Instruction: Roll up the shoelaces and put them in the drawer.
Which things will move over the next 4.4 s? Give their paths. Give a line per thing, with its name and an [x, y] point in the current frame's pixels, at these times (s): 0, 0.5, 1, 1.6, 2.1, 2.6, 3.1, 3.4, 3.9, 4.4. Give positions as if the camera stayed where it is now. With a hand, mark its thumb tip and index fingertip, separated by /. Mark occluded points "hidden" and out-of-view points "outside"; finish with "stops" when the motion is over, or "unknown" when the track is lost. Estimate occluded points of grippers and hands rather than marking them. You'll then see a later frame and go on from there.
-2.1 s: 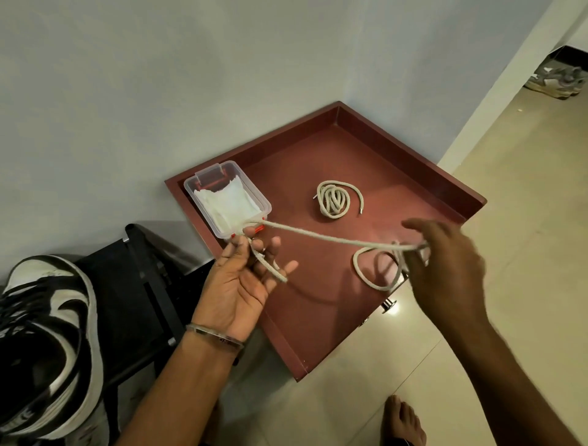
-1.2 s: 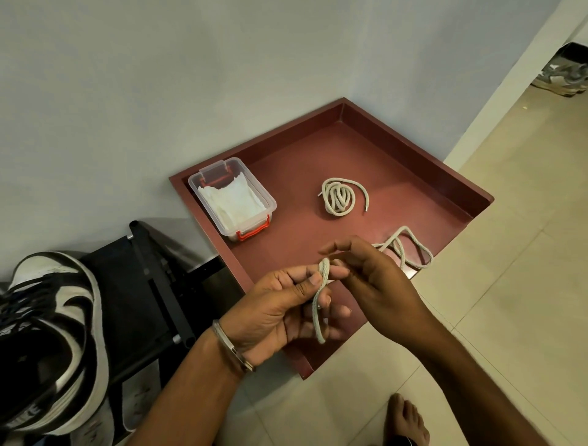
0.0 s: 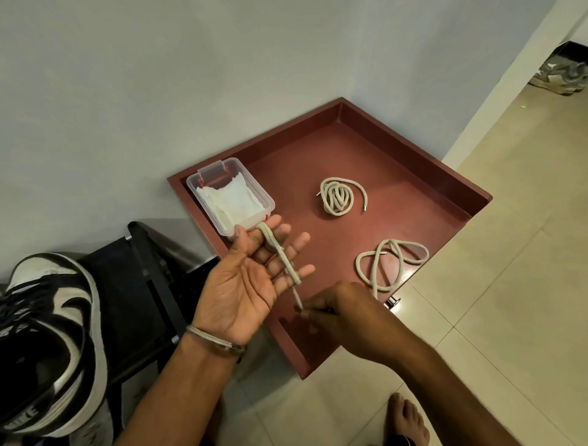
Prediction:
white shoelace: [294, 280] [321, 296] [280, 253] [332, 310] [271, 257] [317, 302] [284, 263] [319, 294] [321, 299] [313, 285]
left hand: [247, 226]/[283, 221] [316, 265]/[341, 280] [213, 220]/[288, 219] [295, 259]/[352, 284] [203, 229]/[279, 225] [255, 239]/[341, 272] [237, 233]/[296, 237] [319, 271]/[337, 299] [313, 260]/[348, 278] [302, 259]/[320, 266]
right hand: [300, 311]/[297, 323] [331, 260]/[324, 248] [304, 299]/[296, 293] [337, 261]/[332, 252] [307, 307]/[300, 296] [333, 268]/[331, 262] [319, 314]/[313, 306] [335, 278]/[327, 266] [325, 276]/[314, 277] [318, 274]/[309, 261]

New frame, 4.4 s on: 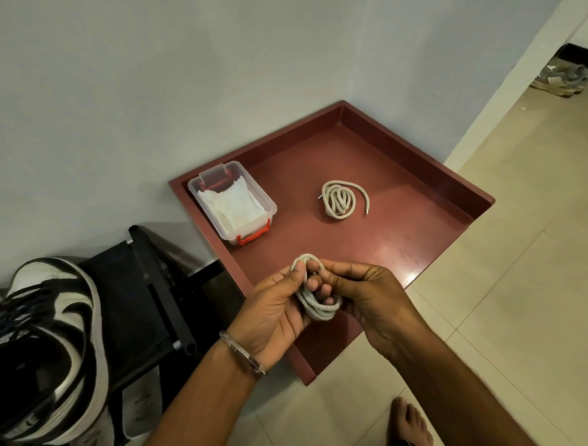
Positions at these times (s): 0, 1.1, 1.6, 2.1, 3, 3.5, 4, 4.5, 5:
white shoelace: [316, 290] [316, 280] [302, 270] [305, 272] [291, 275] [313, 269] stops
white shoelace: [340, 200] [340, 200] [340, 200] [340, 200] [340, 204] [348, 233] [351, 231] [354, 241] [356, 261]
left hand: [305, 263]/[323, 270] [319, 284]/[311, 256] [309, 287]/[300, 255] [314, 280]/[301, 254] [326, 274]/[327, 269] [339, 270]/[355, 283] [342, 286]/[352, 275] [353, 298]/[361, 302] [303, 250]/[319, 234]
right hand: [321, 278]/[311, 265] [320, 262]/[321, 255] [308, 250]/[311, 244] [331, 262]/[326, 249] [375, 223]/[367, 225] [354, 289]/[346, 279] [353, 291]/[343, 272] [357, 287]/[343, 274] [338, 291]/[328, 289]

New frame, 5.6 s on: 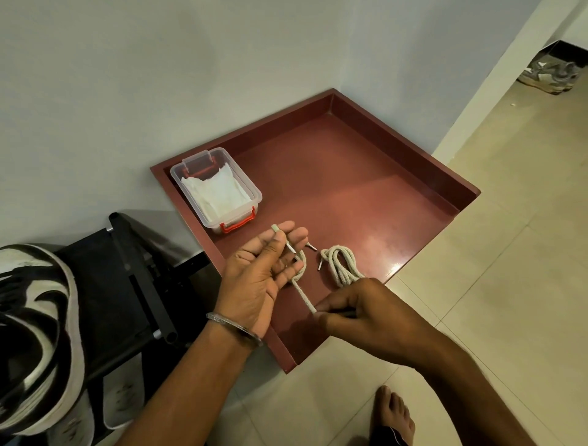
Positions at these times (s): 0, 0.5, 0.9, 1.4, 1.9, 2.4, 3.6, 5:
white shoelace: [338, 269] [339, 263] [332, 278] [299, 256] [323, 273] [317, 273] [290, 247] [301, 267]
left hand: [284, 237]/[296, 226] [327, 272]/[339, 265] [333, 277]/[353, 280] [261, 224]/[301, 220] [312, 242]/[332, 264] [273, 225]/[334, 242] [249, 219]/[297, 216] [277, 239]/[321, 259]
right hand: [313, 312]/[306, 316] [339, 265]/[340, 262] [343, 249]/[331, 252] [305, 276]/[300, 289] [327, 272]/[322, 260] [331, 264]/[326, 259] [308, 282]/[307, 275] [316, 289]/[310, 273]

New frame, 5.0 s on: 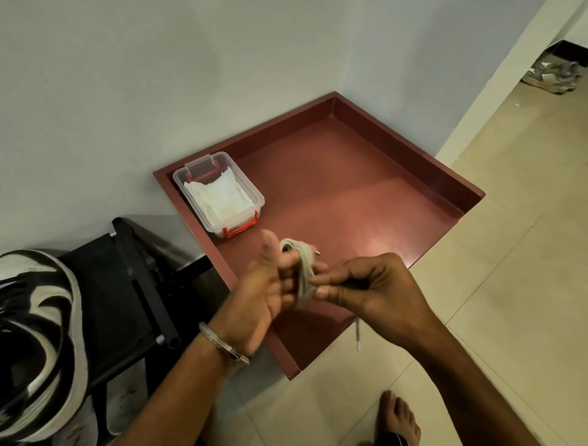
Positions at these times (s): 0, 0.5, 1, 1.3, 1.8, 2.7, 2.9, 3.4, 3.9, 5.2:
white shoelace: [304, 273] [314, 284] [278, 261] [302, 283] [318, 315] [318, 319] [322, 317] [324, 309] [352, 271] [349, 268]
left hand: [280, 245]/[325, 264] [256, 225]/[340, 261] [248, 223]/[294, 233] [306, 242]/[328, 275] [335, 277]/[346, 304] [334, 294]/[342, 307] [332, 290]/[337, 307] [326, 282]/[324, 278] [334, 287]/[338, 270] [405, 342]/[407, 341]
right hand: [319, 295]/[313, 278] [327, 272]/[318, 270] [296, 303]/[289, 291] [313, 281]/[307, 274] [330, 278]/[329, 276] [333, 286]/[318, 281] [335, 286]/[319, 281] [334, 282]/[321, 276] [364, 257]/[362, 248] [402, 292]/[401, 289]

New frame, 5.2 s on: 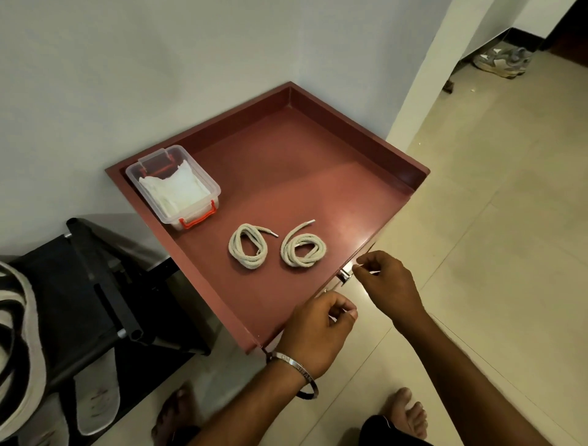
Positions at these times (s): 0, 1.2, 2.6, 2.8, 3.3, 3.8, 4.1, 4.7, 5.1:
white shoelace: [303, 248] [303, 248] [303, 248] [303, 248] [304, 248] [309, 251] [310, 257] [309, 266] [324, 267]
red-brown drawer: [336, 280] [347, 284] [368, 312] stops
left hand: [356, 310]/[359, 309] [370, 323]/[365, 293] [388, 302]/[402, 306] [328, 258]/[335, 257] [289, 240]/[277, 232] [304, 249]/[290, 247] [300, 251]/[294, 248] [303, 251]/[298, 247] [316, 255]/[316, 252]
right hand: [356, 266]/[357, 264] [393, 304]/[369, 291] [404, 275]/[400, 288] [366, 261]/[358, 264] [315, 244]/[319, 243] [316, 251]/[314, 240] [316, 252]/[320, 238] [317, 254]/[317, 251] [330, 257]/[330, 254]

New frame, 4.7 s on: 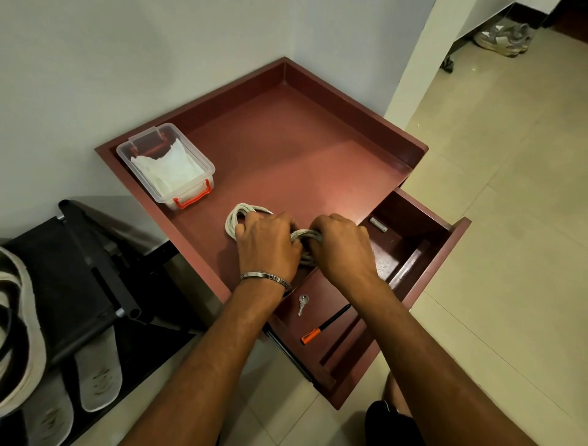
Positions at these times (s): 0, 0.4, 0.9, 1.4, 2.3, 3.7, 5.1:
white shoelace: [242, 221] [242, 221] [242, 221] [242, 221] [242, 221] hidden [253, 229]
white shoelace: [306, 245] [322, 245] [366, 261] [372, 273] [350, 282] [343, 285] [343, 285]
left hand: [300, 230]/[296, 226] [313, 233]/[313, 230] [357, 254]/[352, 245] [373, 276]/[357, 266] [334, 294]/[339, 279] [267, 214]/[272, 218] [241, 220]/[229, 215]
right hand: [314, 232]/[314, 230] [327, 235]/[327, 232] [368, 250]/[364, 245] [376, 258]/[373, 255] [361, 270]/[357, 247] [312, 215]/[312, 220] [255, 223]/[263, 220]

